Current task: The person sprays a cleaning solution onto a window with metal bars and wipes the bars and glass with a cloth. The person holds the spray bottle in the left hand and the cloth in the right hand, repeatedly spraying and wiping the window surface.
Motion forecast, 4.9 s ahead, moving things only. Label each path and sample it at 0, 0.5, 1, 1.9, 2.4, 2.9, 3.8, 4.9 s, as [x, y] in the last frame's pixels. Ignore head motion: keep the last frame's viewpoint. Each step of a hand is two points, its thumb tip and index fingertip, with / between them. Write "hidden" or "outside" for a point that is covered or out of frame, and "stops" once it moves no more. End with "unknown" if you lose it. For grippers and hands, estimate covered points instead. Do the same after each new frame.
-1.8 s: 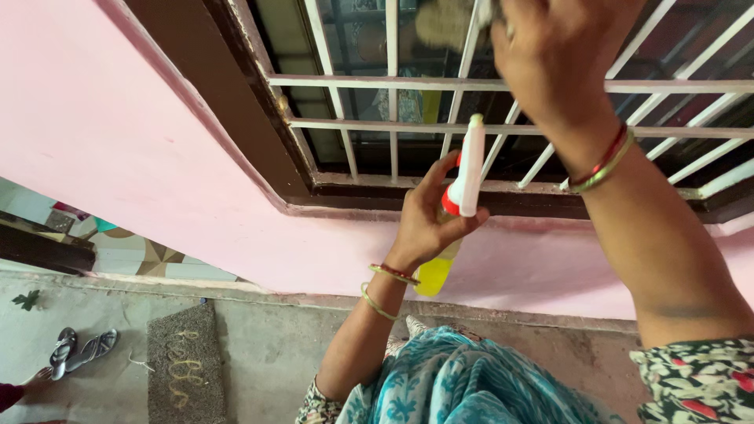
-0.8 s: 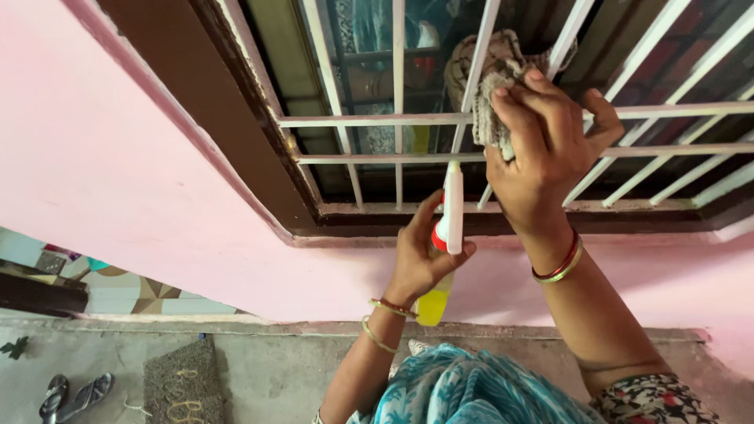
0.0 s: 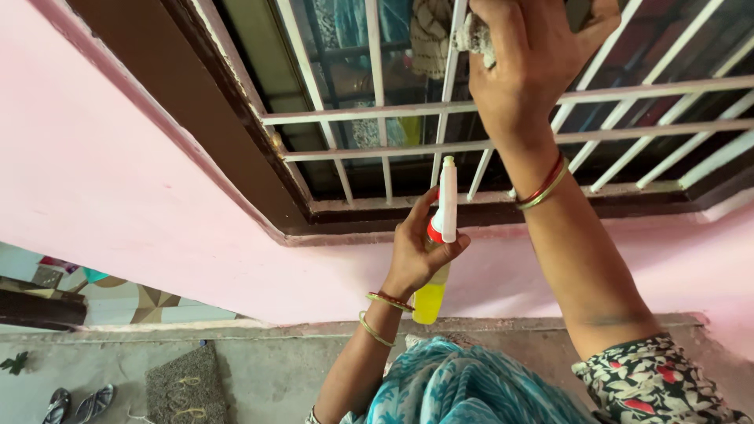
spray bottle with yellow liquid: [439, 239] [453, 211] [446, 209] [445, 208] [448, 211] [434, 235] [434, 256] [417, 253]
beige checked cloth: [469, 35] [459, 36] outside [444, 58] [445, 58] [500, 91] [471, 144] [415, 110]
left hand: [467, 241]/[440, 189] [481, 217]/[450, 160] [473, 206]/[443, 154] [474, 207]/[447, 155] [477, 212]/[448, 161] [460, 238]/[432, 193] [462, 255]/[434, 205] [441, 250]/[412, 203]
right hand: [502, 19]/[479, 10] [491, 27]/[471, 29] outside [478, 44]/[470, 54] [476, 51]/[468, 46] [477, 140]/[492, 125] [456, 161]/[471, 139] [418, 146]/[426, 120]

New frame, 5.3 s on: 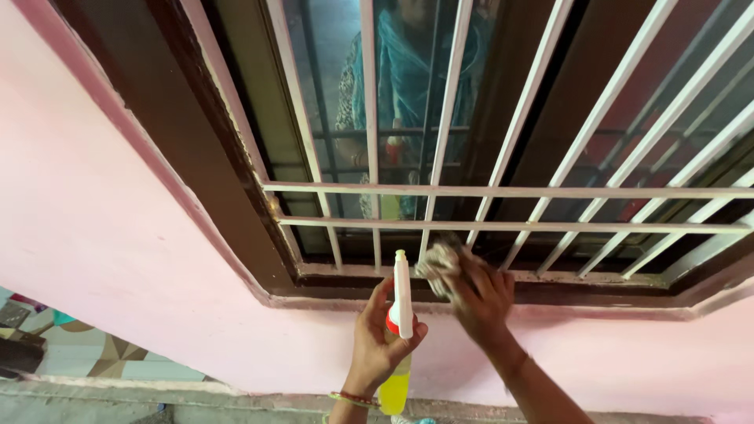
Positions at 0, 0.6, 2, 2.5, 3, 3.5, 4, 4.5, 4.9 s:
spray bottle with yellow liquid: [398, 330] [403, 337] [417, 336] [420, 339] [420, 344] [417, 340] [395, 349] [358, 338] [358, 325]
beige checked cloth: [442, 266] [440, 256] [438, 256] [440, 256] [439, 259] [439, 258] [441, 267] [398, 248] [396, 250]
left hand: [423, 329]/[398, 278] [430, 331]/[404, 279] [439, 339]/[417, 289] [443, 340]/[421, 289] [440, 344]/[418, 294] [438, 340]/[412, 292] [416, 351]/[396, 300] [377, 343]/[367, 290] [375, 333]/[366, 284]
right hand: [441, 278]/[445, 273] [449, 263]/[436, 257] [440, 269]/[441, 269] [443, 274]/[443, 268] [444, 279]/[441, 269] [443, 272]/[443, 264] [443, 284]/[445, 280] [396, 256]/[400, 245] [391, 266]/[397, 249]

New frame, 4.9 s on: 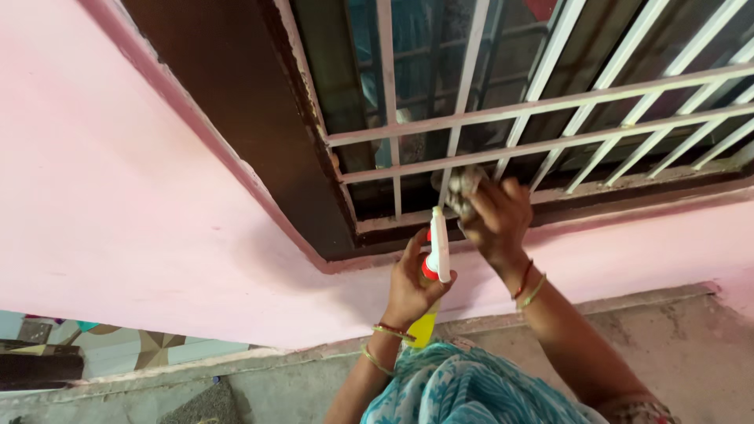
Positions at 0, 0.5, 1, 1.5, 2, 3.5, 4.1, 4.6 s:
spray bottle with yellow liquid: [432, 274] [423, 265] [425, 270] [439, 267] [444, 260] [450, 263] [446, 264] [443, 270]
left hand: [455, 279]/[429, 231] [446, 265]/[425, 223] [448, 275]/[428, 228] [459, 273]/[435, 222] [466, 260]/[439, 215] [475, 261]/[441, 217] [469, 267]/[433, 222] [467, 271]/[431, 226]

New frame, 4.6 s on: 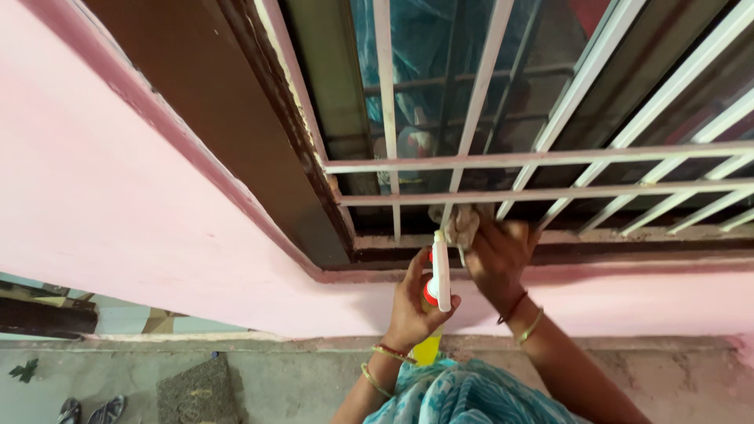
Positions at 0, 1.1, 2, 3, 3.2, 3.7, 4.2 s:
spray bottle with yellow liquid: [435, 297] [398, 301] [398, 305] stops
beige checked cloth: [462, 224] [419, 214] [414, 224] [416, 224] [420, 212] stops
left hand: [459, 302]/[430, 249] [419, 304]/[395, 253] [421, 310]/[403, 255] [417, 310]/[397, 255] [415, 311]/[397, 256] [418, 311]/[399, 254] [413, 310]/[393, 256]
right hand: [464, 235]/[465, 224] [421, 240]/[419, 224] [414, 232]/[418, 216] [419, 249]/[418, 229] [420, 227]/[420, 215] [414, 225]/[418, 209] [417, 236]/[417, 221]

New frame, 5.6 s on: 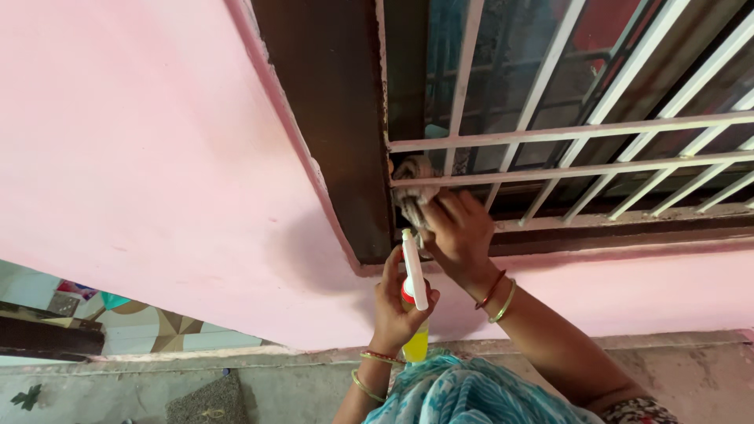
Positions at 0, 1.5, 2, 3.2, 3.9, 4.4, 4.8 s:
spray bottle with yellow liquid: [413, 294] [406, 293] [402, 292] [425, 294] [437, 289] [448, 284] [455, 286]
beige checked cloth: [416, 194] [420, 206] [421, 207] [473, 214] [466, 209] [466, 206] [467, 191]
left hand: [434, 293]/[405, 244] [427, 293]/[397, 246] [425, 291]/[395, 246] [446, 296]/[421, 243] [459, 294]/[434, 240] [471, 289]/[447, 237] [479, 288]/[448, 236]
right hand: [417, 232]/[424, 204] [419, 230]/[426, 211] [420, 219]/[430, 209] [457, 222]/[471, 213] [456, 227]/[459, 213] [455, 238]/[459, 223] [461, 229]/[465, 208]

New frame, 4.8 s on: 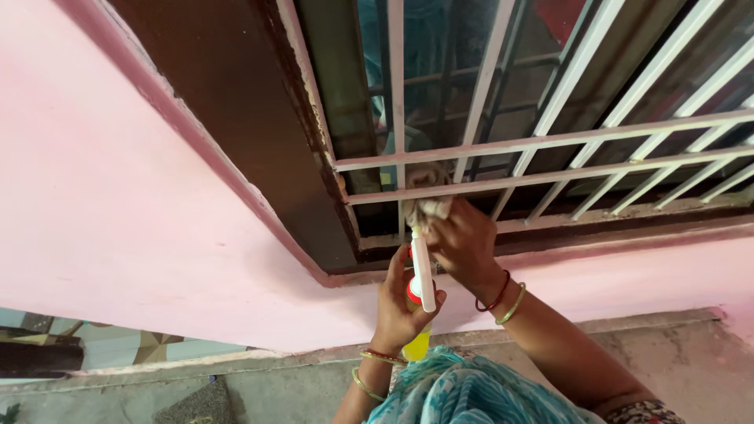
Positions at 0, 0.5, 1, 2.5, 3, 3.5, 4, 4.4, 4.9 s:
spray bottle with yellow liquid: [419, 294] [423, 303] [436, 293] [449, 291] [469, 287] [471, 282] [478, 276] [477, 269] [476, 269]
beige checked cloth: [426, 198] [493, 242] [470, 224] [491, 242] [512, 211] [515, 208] [516, 203] [529, 191] [527, 191]
left hand: [442, 296]/[412, 243] [448, 305]/[419, 250] [461, 294]/[428, 240] [475, 299]/[445, 243] [494, 292]/[466, 235] [497, 289]/[468, 233] [502, 283]/[478, 226] [501, 274]/[478, 221] [499, 275]/[480, 225]
right hand: [423, 237]/[425, 216] [486, 244]/[496, 225] [469, 230]/[471, 207] [493, 259]/[494, 245] [503, 219]/[519, 211] [511, 219]/[517, 207] [504, 222]/[516, 207] [515, 203]/[531, 194] [511, 207]/[527, 195]

